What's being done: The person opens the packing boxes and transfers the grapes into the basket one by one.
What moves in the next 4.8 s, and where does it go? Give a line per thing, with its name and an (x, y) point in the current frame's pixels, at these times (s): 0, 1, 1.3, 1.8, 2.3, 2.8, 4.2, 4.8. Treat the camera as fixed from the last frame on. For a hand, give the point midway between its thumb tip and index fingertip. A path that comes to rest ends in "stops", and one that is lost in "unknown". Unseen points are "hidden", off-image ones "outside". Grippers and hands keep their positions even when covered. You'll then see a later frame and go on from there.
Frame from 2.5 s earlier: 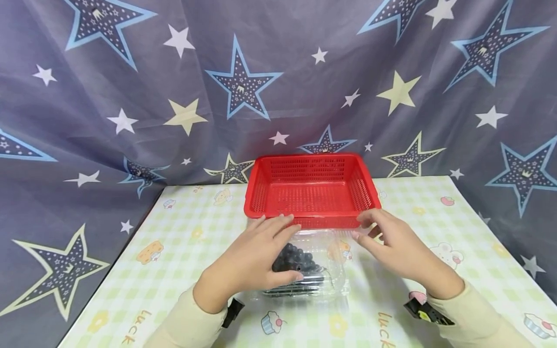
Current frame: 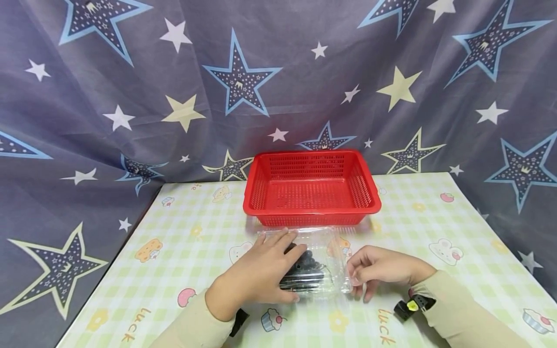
left hand: (296, 269) (297, 268) (297, 269) (296, 268) (299, 270) (316, 275) (312, 274) (308, 275)

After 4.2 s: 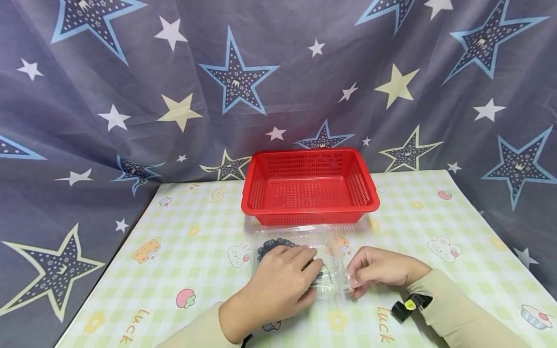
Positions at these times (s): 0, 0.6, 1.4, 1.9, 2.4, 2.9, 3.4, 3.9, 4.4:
left hand: (310, 274) (307, 274) (299, 273) (292, 276) (288, 271) (284, 269) (279, 272) stops

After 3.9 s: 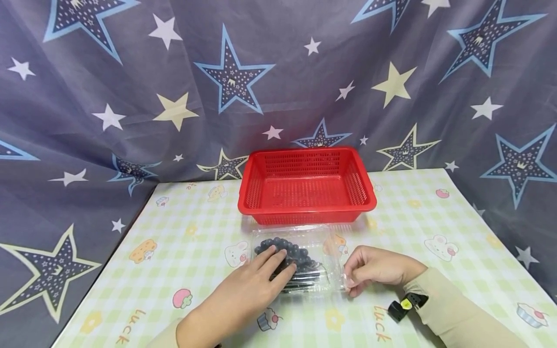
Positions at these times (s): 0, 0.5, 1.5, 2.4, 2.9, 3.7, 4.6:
left hand: (277, 273) (278, 274) (277, 273) (277, 271) (275, 266) (272, 256) (263, 246)

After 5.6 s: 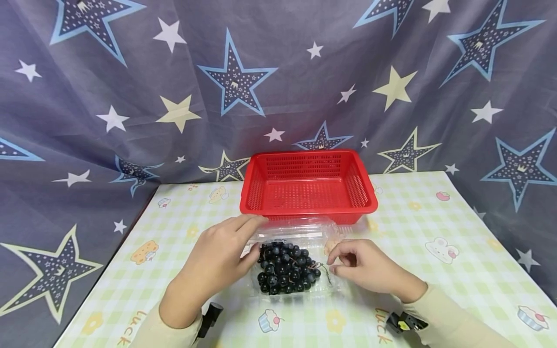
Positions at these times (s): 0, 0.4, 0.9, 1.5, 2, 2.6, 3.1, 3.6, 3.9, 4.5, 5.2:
large bunch of dark grapes: (286, 258) (286, 258) (286, 258) (286, 258) (286, 258) (286, 258) (285, 268) (284, 269) (286, 269) (290, 271) (300, 273)
left hand: (255, 230) (251, 226) (242, 219) stops
right hand: (325, 266) (320, 263) (317, 264) (318, 271) (318, 277) (316, 281) (318, 278) (314, 272) (315, 270) (316, 267) (320, 261)

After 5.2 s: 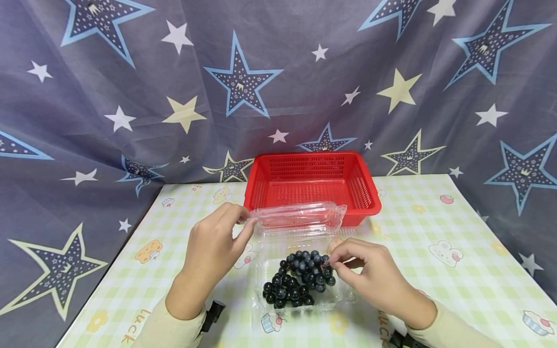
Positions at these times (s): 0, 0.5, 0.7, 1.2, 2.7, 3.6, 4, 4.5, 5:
large bunch of dark grapes: (310, 268) (316, 269) (319, 268) (324, 267) (345, 257) (360, 241) (363, 233) (369, 220) (372, 203)
right hand: (324, 262) (328, 259) (329, 258) (334, 256) (356, 238) (374, 215) (377, 207) (384, 193) (387, 173)

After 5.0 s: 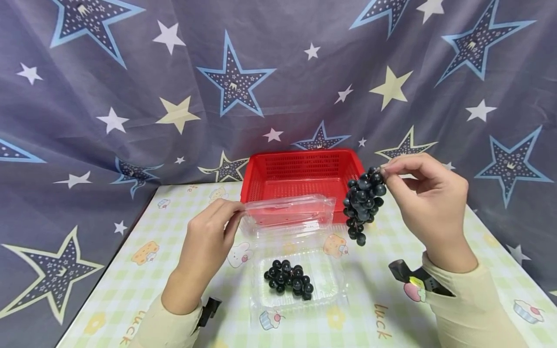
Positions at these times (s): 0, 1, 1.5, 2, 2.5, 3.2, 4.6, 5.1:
large bunch of dark grapes: (364, 200) (364, 180) (356, 180) (349, 186) (346, 186) (342, 186) (335, 194) (329, 195)
right hand: (379, 171) (379, 153) (369, 156) (360, 160) (353, 165) (346, 174) (338, 188) (332, 193)

